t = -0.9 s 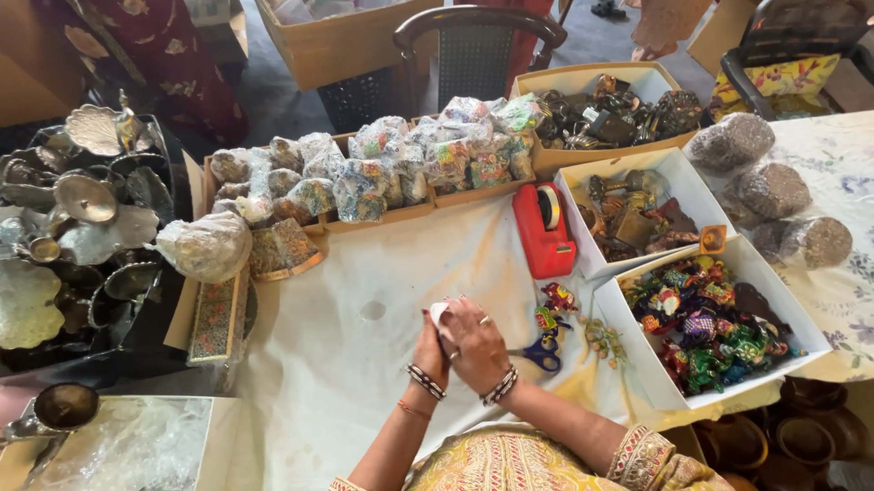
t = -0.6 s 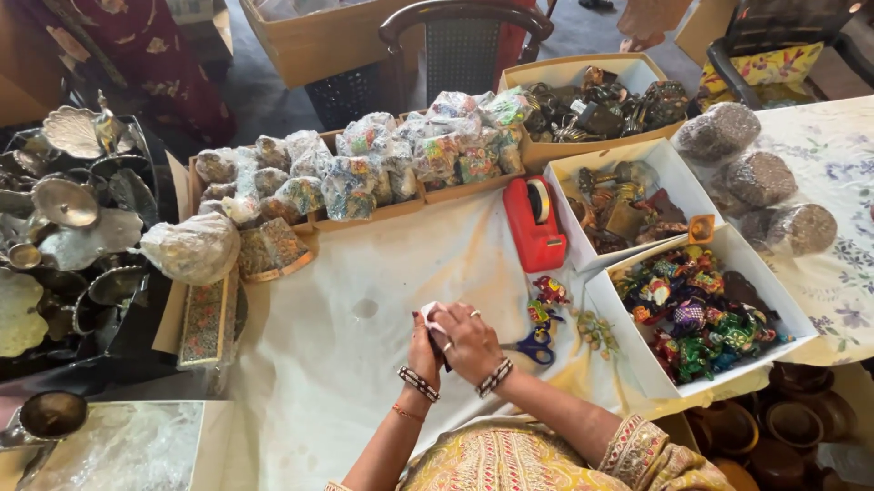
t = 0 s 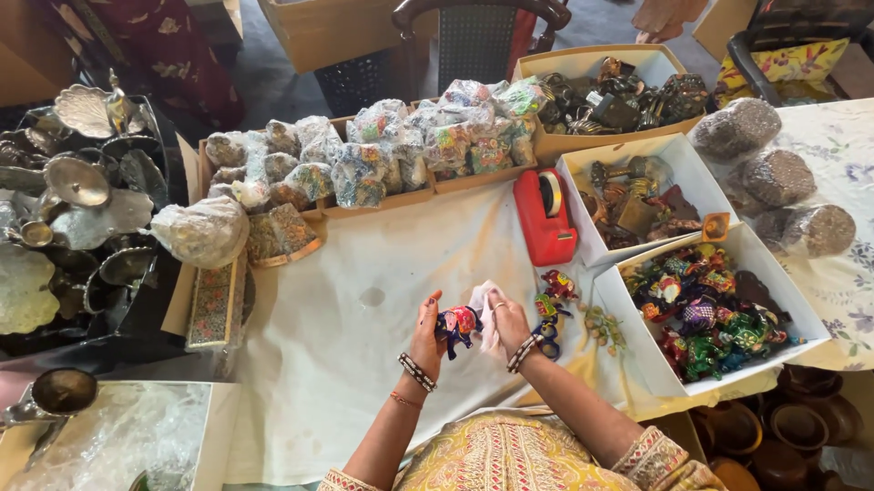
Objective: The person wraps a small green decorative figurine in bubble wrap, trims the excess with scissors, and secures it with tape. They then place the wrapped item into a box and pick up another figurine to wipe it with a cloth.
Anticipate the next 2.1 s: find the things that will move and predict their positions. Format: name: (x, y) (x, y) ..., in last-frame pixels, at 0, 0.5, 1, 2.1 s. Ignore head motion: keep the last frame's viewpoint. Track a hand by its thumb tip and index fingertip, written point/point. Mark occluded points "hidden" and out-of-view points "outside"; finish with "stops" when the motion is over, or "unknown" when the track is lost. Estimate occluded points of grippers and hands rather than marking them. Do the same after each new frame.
blue and pink elephant figurine: (457, 327) (460, 347) (436, 327) (453, 318)
small white wiping cloth: (483, 306) (466, 316) (452, 322) (493, 298)
left hand: (430, 302)/(442, 290) (448, 311)/(460, 304) (414, 303)/(443, 299) (452, 319)/(448, 304)
right hand: (492, 293)/(477, 294) (466, 300)/(456, 302) (437, 357)/(454, 299) (507, 299)/(505, 277)

